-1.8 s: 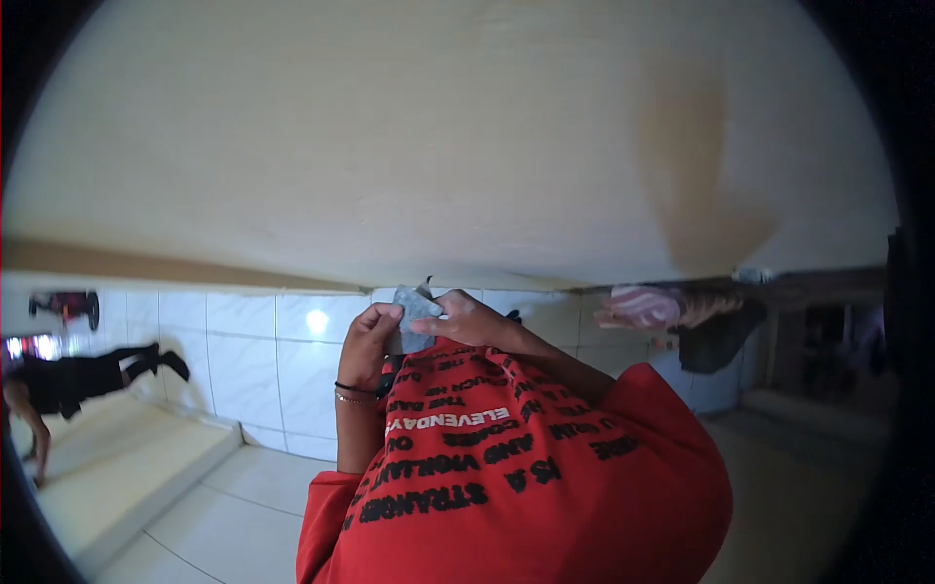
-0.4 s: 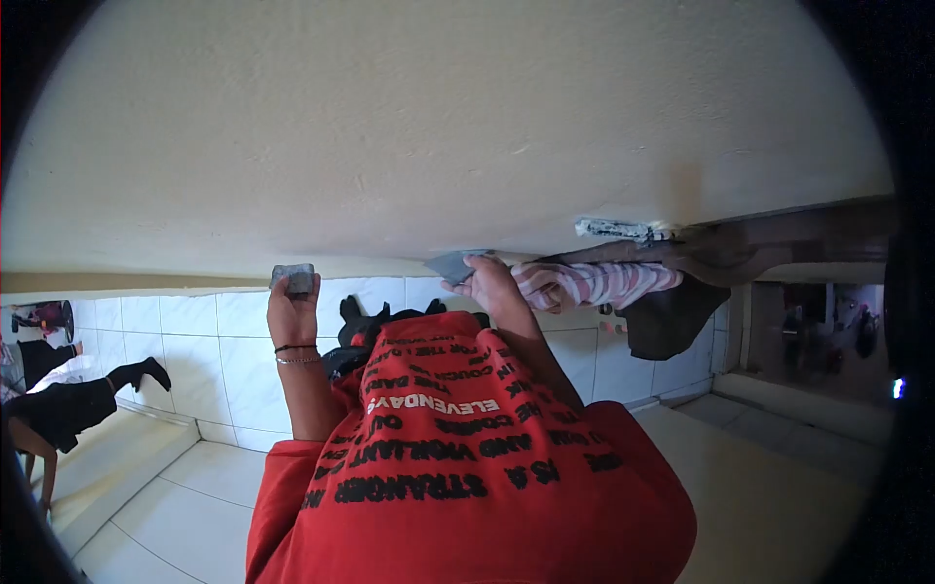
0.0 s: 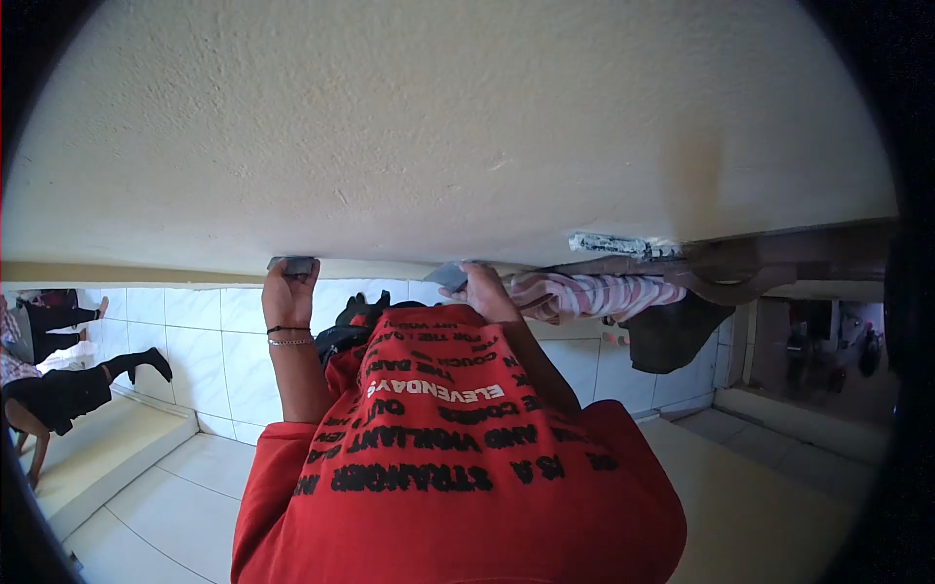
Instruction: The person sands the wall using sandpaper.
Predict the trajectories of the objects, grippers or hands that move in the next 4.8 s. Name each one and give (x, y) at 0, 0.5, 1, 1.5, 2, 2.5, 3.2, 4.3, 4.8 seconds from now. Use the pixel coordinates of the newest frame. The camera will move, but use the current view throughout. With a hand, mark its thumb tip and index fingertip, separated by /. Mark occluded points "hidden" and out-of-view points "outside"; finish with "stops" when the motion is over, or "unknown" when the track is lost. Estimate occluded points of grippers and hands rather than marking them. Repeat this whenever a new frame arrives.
small folded gray sandpaper: (294, 266) (295, 270) (276, 277) (213, 263) (206, 265) (207, 267) (215, 267) (169, 315) (141, 351)
larger gray sandpaper sheet: (449, 276) (453, 273) (452, 275) (443, 271) (468, 273) (475, 275) (453, 267) (328, 262) (187, 266)
left hand: (282, 258)/(288, 250) (283, 267)/(290, 258) (265, 275)/(271, 263) (197, 250)/(204, 237) (191, 261)/(200, 248) (194, 263)/(204, 252) (201, 267)/(209, 256) (159, 311)/(170, 300) (133, 351)/(140, 339)
right hand: (461, 261)/(454, 259) (464, 260)/(457, 259) (463, 260)/(459, 257) (452, 248)/(454, 245) (457, 259)/(467, 254) (473, 258)/(479, 257) (454, 253)/(461, 243) (326, 250)/(328, 251) (178, 257)/(185, 257)

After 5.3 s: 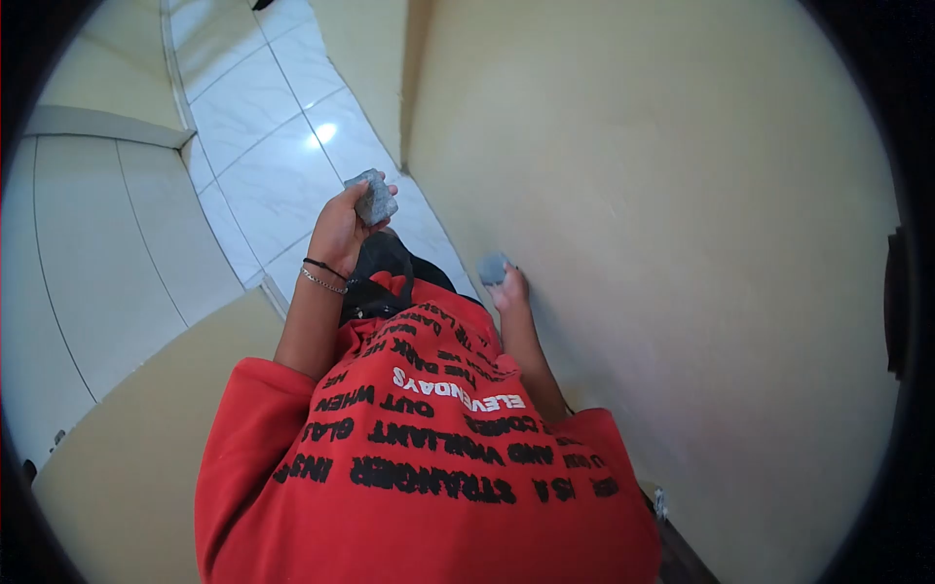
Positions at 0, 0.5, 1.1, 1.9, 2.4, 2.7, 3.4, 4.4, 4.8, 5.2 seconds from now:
small folded gray sandpaper: (373, 197) (375, 291) (303, 267) (438, 319) (353, 295) (313, 272) (489, 365) (582, 447) (578, 456) (593, 464)
larger gray sandpaper sheet: (494, 269) (522, 406) (428, 173) (469, 250) (487, 286) (414, 161) (555, 371) (574, 455) (591, 480) (608, 497)
left hand: (362, 183)/(382, 176) (367, 280)/(384, 270) (291, 257)/(309, 246) (430, 308)/(443, 301) (341, 285)/(360, 276) (299, 262)/(319, 253) (489, 354)/(500, 354) (594, 446)/(598, 433) (586, 459)/(590, 446) (594, 473)/(602, 458)
right hand: (506, 260)/(498, 258) (535, 372)/(528, 373) (439, 166)/(446, 173) (550, 406)/(544, 406) (482, 280)/(485, 283) (419, 154)/(428, 160) (565, 384)/(556, 374) (558, 482)/(547, 474) (601, 490)/(602, 474) (609, 510)/(623, 477)

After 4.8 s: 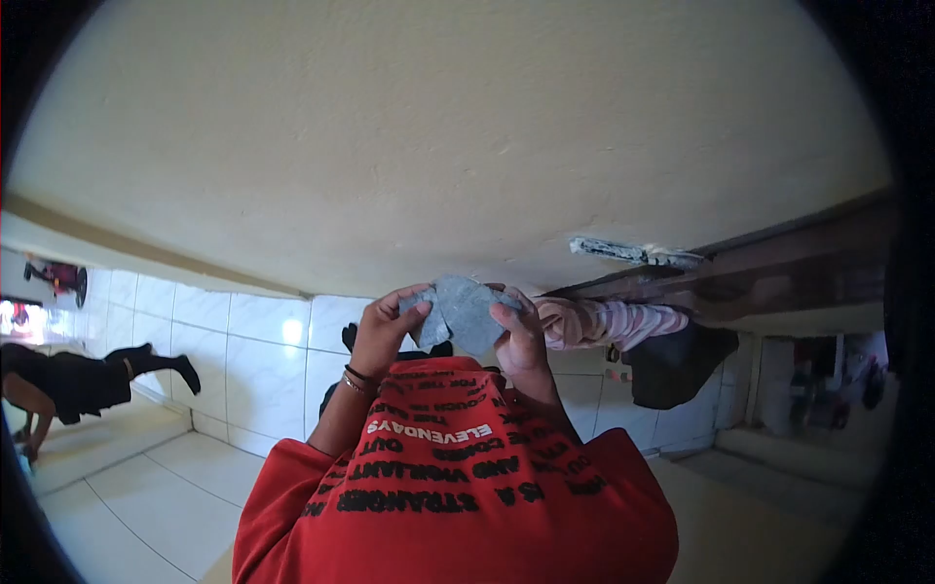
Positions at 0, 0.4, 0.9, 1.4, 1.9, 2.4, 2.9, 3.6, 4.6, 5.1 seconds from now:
small folded gray sandpaper: (419, 311) (412, 300) (290, 271) (224, 266) (232, 264) (234, 262) (237, 264) (239, 266) (246, 269) (256, 271)
larger gray sandpaper sheet: (467, 314) (460, 305) (465, 256) (368, 113) outside hidden hidden hidden (364, 306) (295, 260)
left hand: (423, 303)/(428, 290) (424, 304)/(429, 283) (281, 267)/(273, 265) (217, 254)/(216, 253) (223, 249)/(225, 248) (221, 245)/(227, 245) (221, 241)/(241, 240) (223, 241)/(244, 238) (238, 253)/(251, 254) (248, 259)/(260, 256)
right hand: (496, 307)/(484, 294) (467, 315)/(464, 267) (430, 270)/(472, 231) (323, 122)/(373, 66) outside unknown

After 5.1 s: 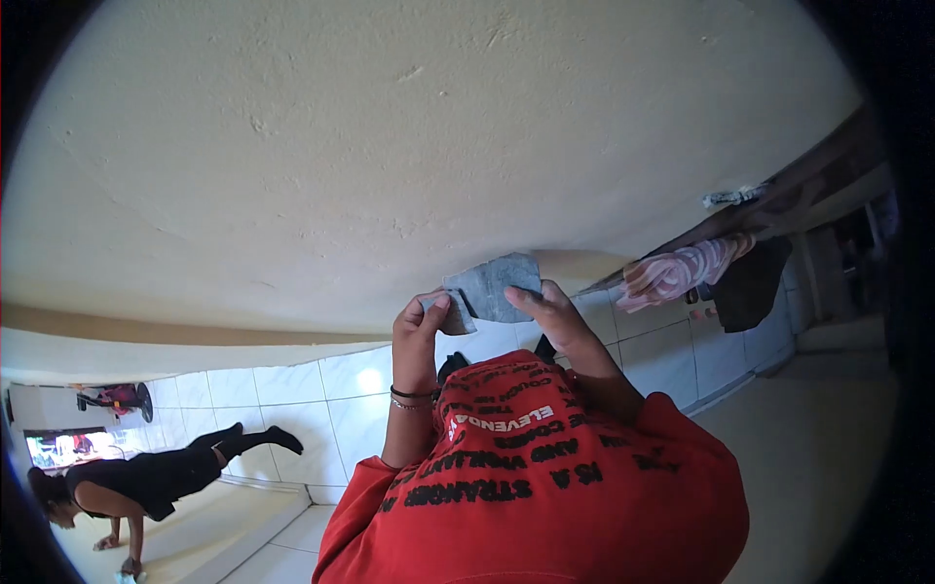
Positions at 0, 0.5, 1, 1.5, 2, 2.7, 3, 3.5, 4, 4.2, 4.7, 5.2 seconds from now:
small folded gray sandpaper: (453, 311) (455, 310) (460, 312) (496, 309) (512, 313) (479, 306) (458, 303) (463, 296) (465, 292) (472, 296) (470, 293) (464, 293)
larger gray sandpaper sheet: (501, 286) (502, 297) (512, 296) (548, 295) (562, 298) (628, 217) (663, 188) (550, 151) (597, 105) (475, 165) (621, 163) (655, 189)
left hand: (442, 301)/(449, 296) (460, 299)/(456, 291) (464, 298)/(457, 290) (501, 297)/(494, 286) (522, 300)/(515, 293) (463, 297)/(464, 297) (441, 295)/(443, 295) (448, 285)/(450, 285) stops
right hand: (512, 289)/(499, 289) (510, 299)/(484, 292) (521, 308)/(491, 295) (549, 310)/(526, 297) (560, 313)/(539, 302) (605, 228)/(634, 199) (640, 187)/(673, 172) (522, 161)/(538, 111) (559, 106)/(594, 48) (455, 192)/(424, 145) (583, 223)/(598, 144) (626, 188)/(673, 160)

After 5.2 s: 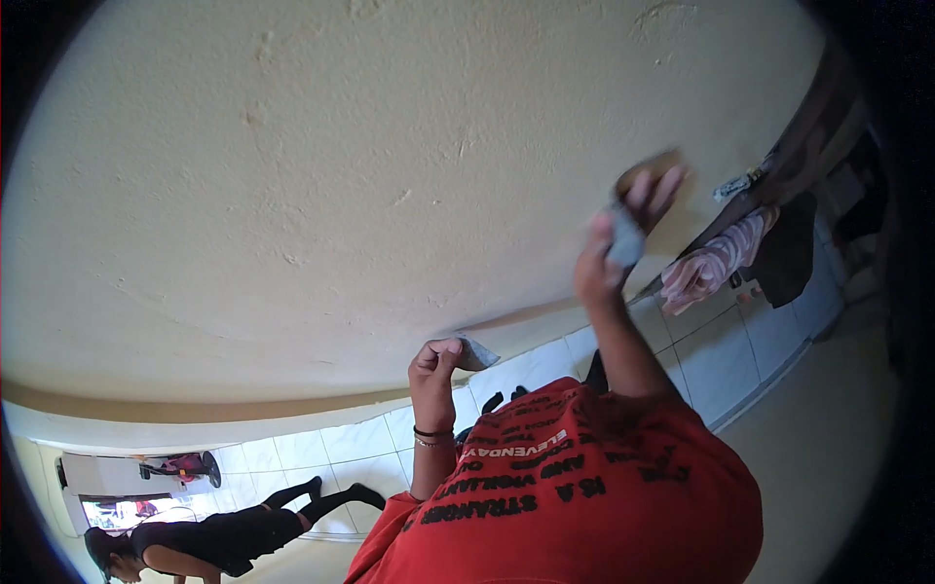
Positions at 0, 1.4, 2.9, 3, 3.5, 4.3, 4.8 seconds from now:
small folded gray sandpaper: (473, 355) (504, 349) (355, 390) (360, 386) (434, 361) (412, 388) (404, 387)
larger gray sandpaper sheet: (636, 212) (738, 183) (449, 338) (478, 326) (692, 216) (539, 304) (461, 323)
left hand: (451, 346)/(459, 347) (476, 348)/(482, 345) (334, 396)/(336, 387) (339, 393)/(344, 383) (409, 369)/(416, 357) (393, 388)/(398, 380) (383, 384)/(393, 374)
right hand: (603, 220)/(649, 170) (690, 178)/(724, 155) (450, 340)/(426, 351) (486, 322)/(452, 338) (711, 208)/(662, 236) (514, 319)/(496, 329) (447, 331)/(410, 344)

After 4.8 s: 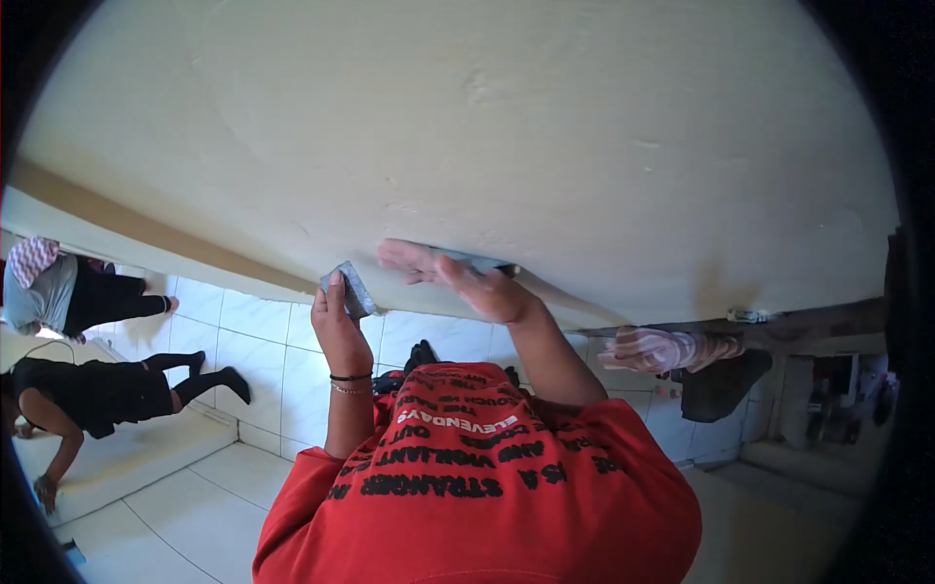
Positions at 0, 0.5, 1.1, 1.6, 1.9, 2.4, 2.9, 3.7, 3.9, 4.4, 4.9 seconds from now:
small folded gray sandpaper: (351, 291) (362, 301) (361, 307) (347, 304) (349, 304) (360, 313) (356, 315) (337, 305) (383, 299) (479, 308) (470, 314)
larger gray sandpaper sheet: (460, 258) (611, 307) (644, 312) (442, 284) (447, 282) (642, 316) (592, 308) (414, 273) (505, 291) (595, 307) (649, 316)
left hand: (332, 276)/(346, 271) (343, 283)/(361, 276) (346, 286)/(362, 284) (332, 288)/(345, 287) (334, 289)/(346, 287) (348, 297)/(364, 297) (342, 298)/(358, 299) (325, 292)/(336, 288) (372, 286)/(382, 283) (472, 294)/(480, 292) (462, 300)/(468, 296)
right hand: (446, 258)/(390, 250) (582, 306)/(574, 309) (617, 324)/(621, 324) (419, 284)/(422, 280) (422, 282)/(430, 278) (626, 314)/(631, 315) (563, 308)/(566, 311) (399, 273)/(397, 269) (495, 287)/(496, 285) (576, 310)/(577, 309) (637, 308)/(634, 308)

